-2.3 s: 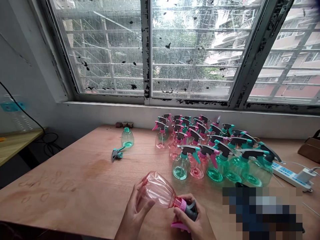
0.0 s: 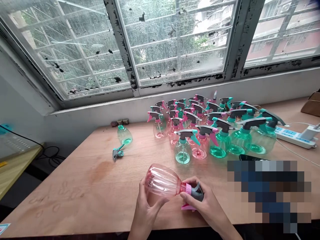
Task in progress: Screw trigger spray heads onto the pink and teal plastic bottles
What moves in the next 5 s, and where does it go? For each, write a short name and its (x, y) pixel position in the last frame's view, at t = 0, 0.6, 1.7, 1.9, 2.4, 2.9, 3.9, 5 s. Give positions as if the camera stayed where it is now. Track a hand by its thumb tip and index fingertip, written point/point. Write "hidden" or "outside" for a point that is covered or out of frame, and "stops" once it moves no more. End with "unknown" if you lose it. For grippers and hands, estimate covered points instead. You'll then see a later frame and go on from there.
left hand: (164, 192)/(151, 173) (165, 196)/(150, 172) (160, 192)/(151, 173) stops

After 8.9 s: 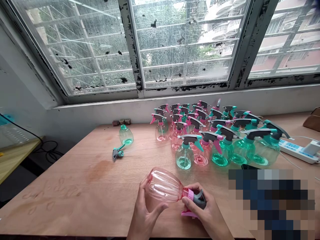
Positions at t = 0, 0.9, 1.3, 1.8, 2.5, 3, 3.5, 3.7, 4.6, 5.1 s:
left hand: (165, 198)/(152, 176) (162, 198)/(151, 176) (160, 197)/(150, 176) (160, 197)/(152, 179) (160, 196)/(152, 175) (162, 198)/(151, 176) (162, 200)/(150, 176) (161, 200)/(150, 177) (163, 202)/(152, 177) (163, 205)/(150, 175)

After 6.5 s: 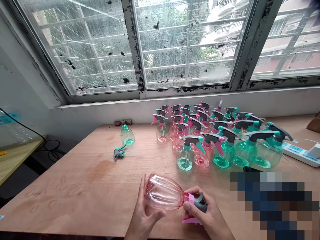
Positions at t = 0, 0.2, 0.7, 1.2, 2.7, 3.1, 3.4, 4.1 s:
left hand: (163, 209)/(145, 174) (165, 207)/(152, 175) (166, 207)/(152, 176) (167, 208)/(152, 175) (166, 205)/(150, 174) (167, 206)/(152, 175) (168, 210)/(150, 174) (167, 206)/(153, 174)

